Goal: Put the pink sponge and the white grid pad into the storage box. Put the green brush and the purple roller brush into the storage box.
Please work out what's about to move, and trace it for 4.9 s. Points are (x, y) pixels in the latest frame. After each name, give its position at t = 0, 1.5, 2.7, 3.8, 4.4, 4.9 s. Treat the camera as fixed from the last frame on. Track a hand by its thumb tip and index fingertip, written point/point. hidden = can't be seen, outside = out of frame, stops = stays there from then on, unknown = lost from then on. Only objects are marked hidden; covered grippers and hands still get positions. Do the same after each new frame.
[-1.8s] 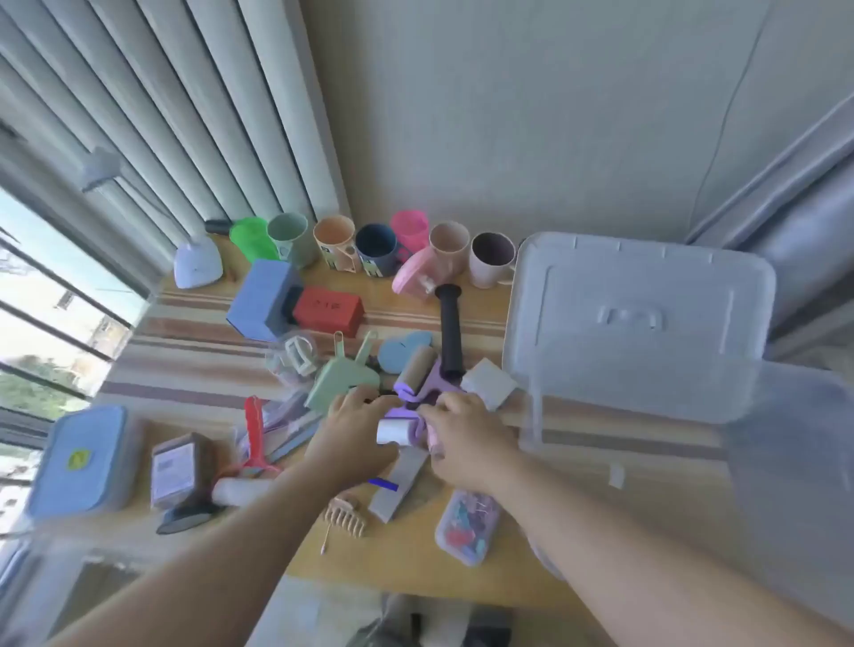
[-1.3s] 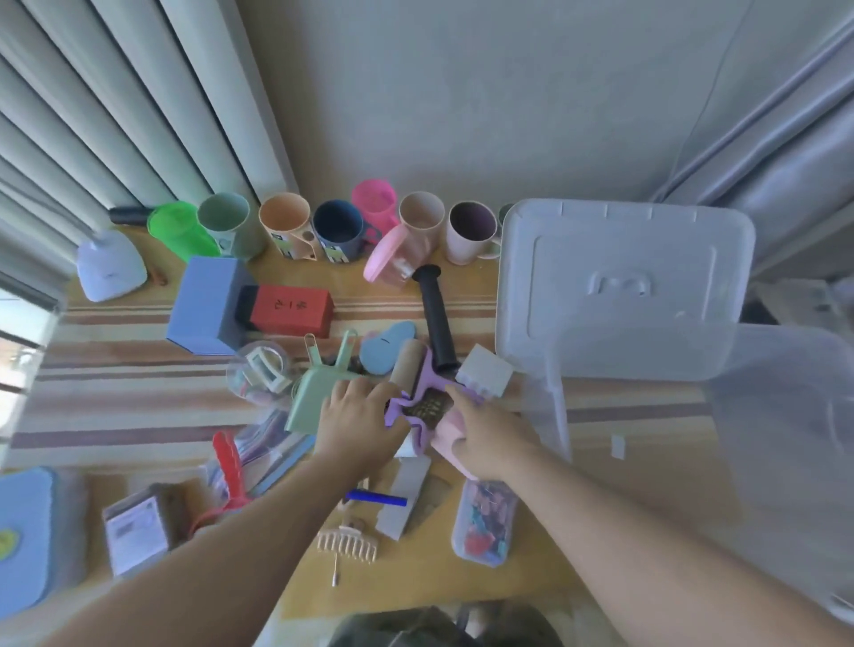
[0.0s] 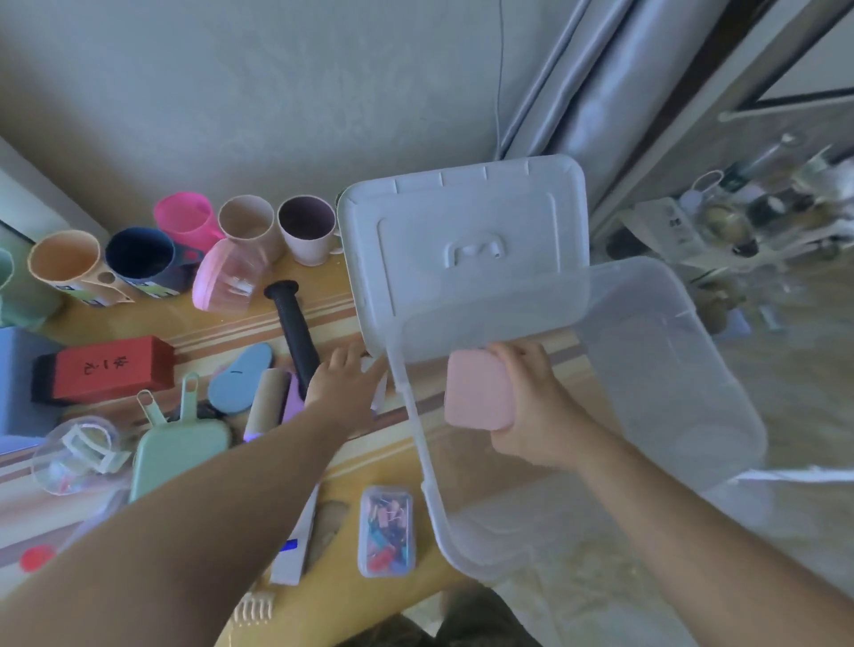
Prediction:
white grid pad: (378, 384) (496, 383) (440, 381) stops
green mini dustpan and brush set: (180, 454) (180, 454) (197, 437) (215, 443) (235, 380) (490, 391)
purple lint roller with tan roll: (271, 404) (271, 404) (281, 419) (239, 423) (431, 350) (521, 380)
left hand: (376, 412)/(383, 356) (504, 392)/(500, 364) (216, 481)/(206, 426) (222, 443)/(206, 401) (244, 371)/(188, 336) (533, 371)/(489, 340)
right hand: (497, 434)/(487, 353) (496, 411)/(493, 362) (317, 445)/(317, 404) (309, 445)/(294, 429) (486, 378)/(473, 362) (515, 391)/(512, 382)

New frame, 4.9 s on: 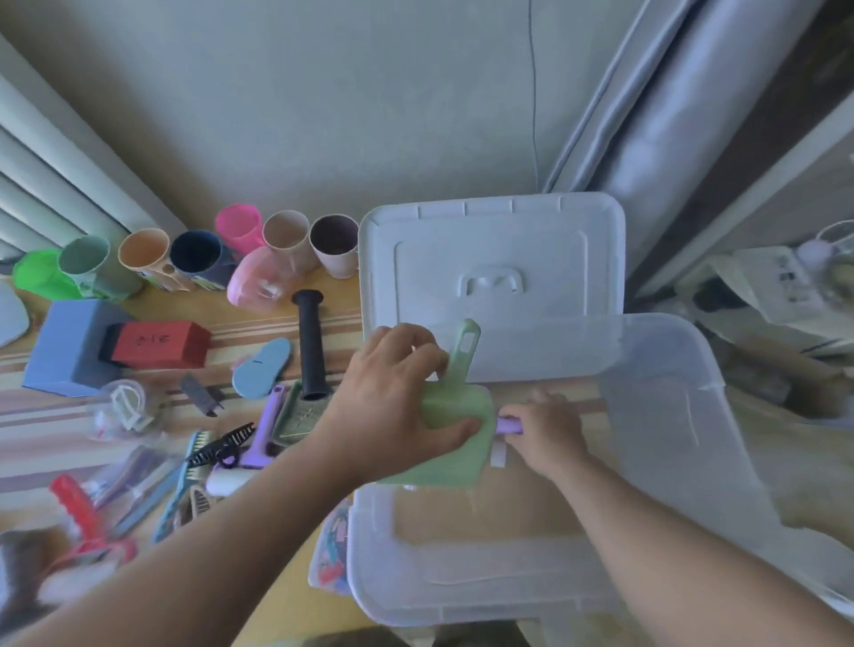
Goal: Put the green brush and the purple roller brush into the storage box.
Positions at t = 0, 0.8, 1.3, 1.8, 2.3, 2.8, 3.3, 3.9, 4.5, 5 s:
green mini dustpan and brush set: (447, 430) (519, 437) (519, 445) (514, 453) (507, 408) (522, 435) (526, 434) (540, 413) (518, 419) (518, 419)
purple lint roller with tan roll: (506, 426) (462, 418) stops
left hand: (471, 419)/(435, 377) (485, 471)/(497, 467) (473, 469)/(505, 454) (507, 450)/(482, 445) (522, 432)/(515, 414) (518, 438)/(479, 383) (495, 465)/(494, 412) (355, 459)/(395, 439) (375, 458)/(387, 416) (177, 527)/(177, 481)
right hand: (506, 436)/(506, 425) (551, 402)/(551, 401) (559, 450)/(558, 431) (557, 447)/(528, 439) (537, 406)/(538, 393) (533, 436)/(526, 422) (586, 444)/(562, 432) (603, 410)/(577, 400) (538, 445)/(525, 401) (216, 485)/(202, 459)

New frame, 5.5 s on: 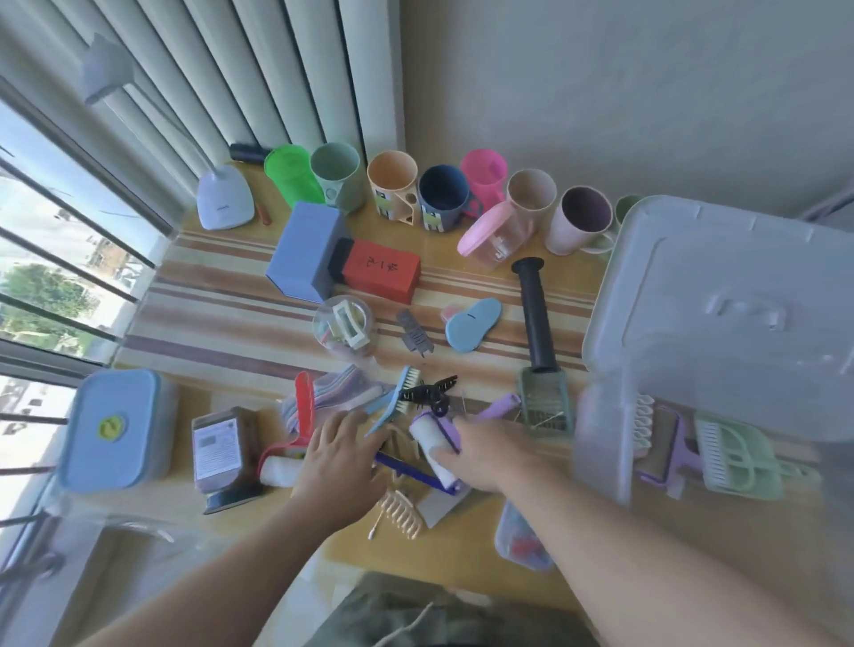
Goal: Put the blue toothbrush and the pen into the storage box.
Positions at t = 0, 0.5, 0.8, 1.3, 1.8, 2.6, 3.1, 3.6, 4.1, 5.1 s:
purple lint roller with white roll: (435, 451) (432, 457) (463, 406) (681, 446) (601, 519) (615, 512) stops
light blue long-handled brush: (388, 407) (389, 409) (397, 397) (418, 354) (723, 455) (772, 553) (658, 538) (676, 552) stops
blue pen: (414, 472) (414, 472) (414, 472) (414, 472) (414, 472) (414, 472) (414, 472) (414, 472) (425, 496) (534, 357)
flat translucent rectangular case: (442, 504) (442, 504) (442, 504) (442, 504) (442, 504) (442, 504) (442, 504) (442, 504) (436, 514) (703, 438)
left hand: (383, 474)/(388, 437) (374, 438)/(380, 408) (388, 415)/(383, 415) (422, 376)/(424, 369) (721, 484)/(732, 474) (744, 569)/(759, 558) (701, 494)/(721, 486) (451, 499)/(453, 472) (398, 490)/(416, 467) (496, 377)/(506, 349)
right hand: (438, 453)/(464, 444) (476, 436)/(464, 434) (522, 418)/(516, 387) (723, 492)/(730, 467) (642, 521)/(642, 504) (794, 580)/(771, 544) (722, 579)/(715, 573) (710, 496)/(689, 470) (470, 510)/(451, 486) (713, 473)/(716, 424)

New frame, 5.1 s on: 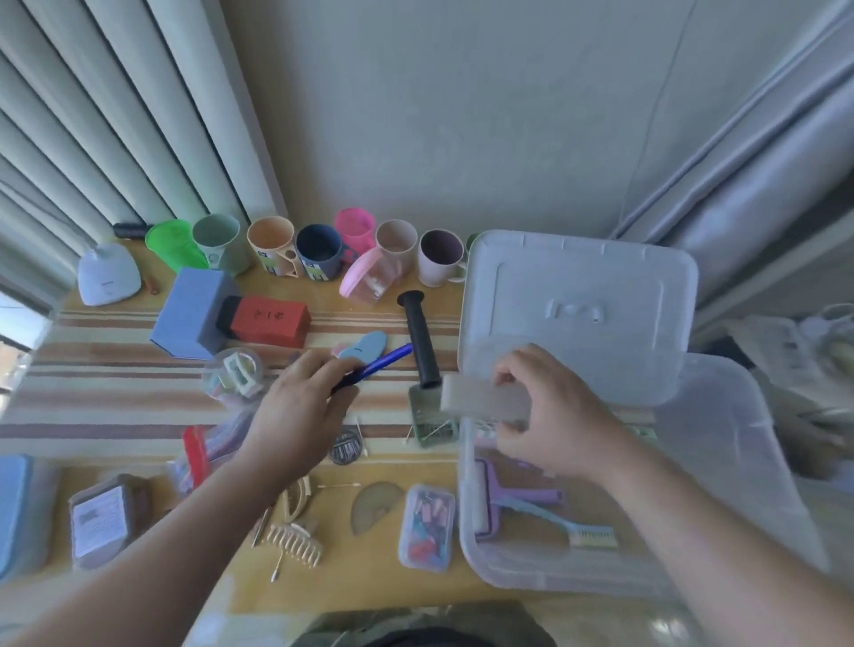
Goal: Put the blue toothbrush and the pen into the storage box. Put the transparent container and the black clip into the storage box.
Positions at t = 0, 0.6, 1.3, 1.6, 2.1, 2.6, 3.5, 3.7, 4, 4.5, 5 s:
blue pen: (374, 365) (594, 455) (609, 488) (632, 489) (645, 506) (641, 489) stops
flat translucent rectangular case: (483, 399) (601, 497) (590, 508) stops
round transparent container: (235, 376) (235, 376) (235, 376) (235, 376) (235, 376) (235, 376) (239, 371) (240, 370) (262, 372) (374, 353) (573, 425)
small dark gray clip: (308, 371) (308, 371) (308, 371) (308, 371) (308, 371) (308, 371) (305, 375) (328, 382) (361, 390) (477, 350) (528, 524)
left hand: (350, 389)/(357, 364) (566, 461)/(570, 454) (598, 487)/(601, 481) (622, 500)/(629, 477) (512, 464)/(527, 447) (452, 444)/(441, 408) (232, 407)/(219, 355) (257, 372)/(214, 345) (276, 365)/(242, 349) (382, 367)/(369, 324) (564, 443)/(550, 391)
right hand: (504, 427)/(500, 389) (620, 501)/(617, 491) (622, 496)/(630, 501) (640, 500)/(646, 497) (652, 488)/(645, 487) (516, 433)/(510, 428) (311, 384)/(311, 368) (326, 390)/(327, 368) (351, 399)/(354, 382) (474, 365)/(466, 335) (556, 537)/(531, 514)

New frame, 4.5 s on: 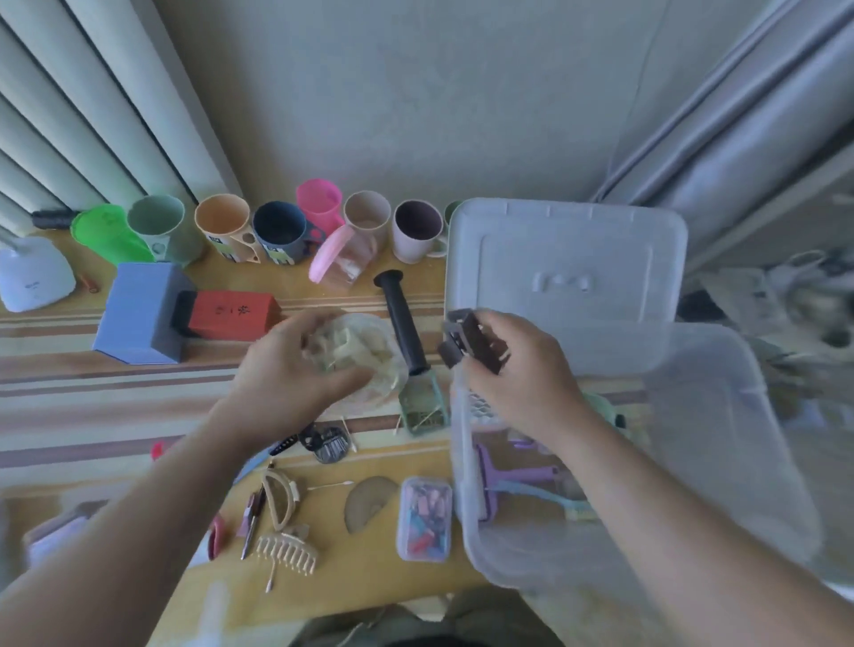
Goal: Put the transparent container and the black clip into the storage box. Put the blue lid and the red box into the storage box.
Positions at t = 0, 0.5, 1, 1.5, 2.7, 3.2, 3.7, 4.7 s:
round transparent container: (356, 358) (552, 417) (600, 439) (631, 425) (640, 397) stops
small dark gray clip: (470, 340) (530, 505) stops
blue oblong lid: (341, 345) (341, 345) (341, 345) (341, 345) hidden (337, 349) (336, 373) (453, 368)
red box with black end: (231, 315) (231, 315) (231, 315) (231, 315) (231, 315) (231, 315) (231, 315) (289, 358)
left hand: (368, 373)/(347, 324) (571, 438)/(552, 381) (579, 471)/(621, 436) (582, 502)/(603, 452) (445, 385)/(446, 342) (233, 426)/(225, 382) (214, 360)/(217, 309) (276, 401)/(271, 330)
right hand: (469, 361)/(459, 328) (557, 519)/(531, 497) (639, 453)/(601, 398) (645, 463)/(632, 388) (523, 390)/(513, 342) (356, 378)/(312, 344) (322, 391)/(307, 337) (454, 415)/(467, 352)

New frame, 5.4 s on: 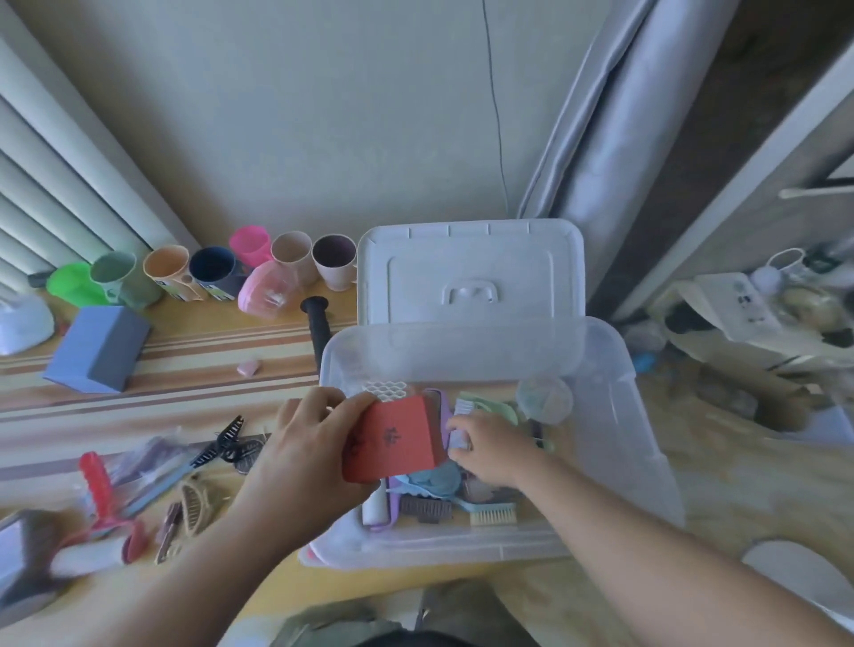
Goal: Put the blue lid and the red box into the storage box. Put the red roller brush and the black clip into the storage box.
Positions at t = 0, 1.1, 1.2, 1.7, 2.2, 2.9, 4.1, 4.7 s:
red box with black end: (392, 438) (567, 469) (563, 470) (554, 473) stops
red lint roller: (101, 528) (101, 528) (101, 528) (101, 528) (101, 528) (110, 519) (163, 446) (365, 449)
long black hair clip: (222, 444) (222, 444) (222, 444) (222, 444) (222, 444) (222, 440) (327, 379) (409, 503)
left hand: (372, 483)/(374, 403) (433, 463)/(443, 414) (430, 468)/(441, 425) (386, 500)/(409, 465) (378, 501)/(402, 469) (109, 509)/(111, 457) (170, 400)/(162, 394) (370, 419)/(366, 413)
right hand: (454, 449)/(448, 429) (544, 476)/(579, 396) (534, 474)/(572, 401) (547, 518)/(548, 413) (535, 465)/(517, 407) (205, 473)/(185, 444) (274, 402)/(285, 382) (419, 522)/(419, 504)

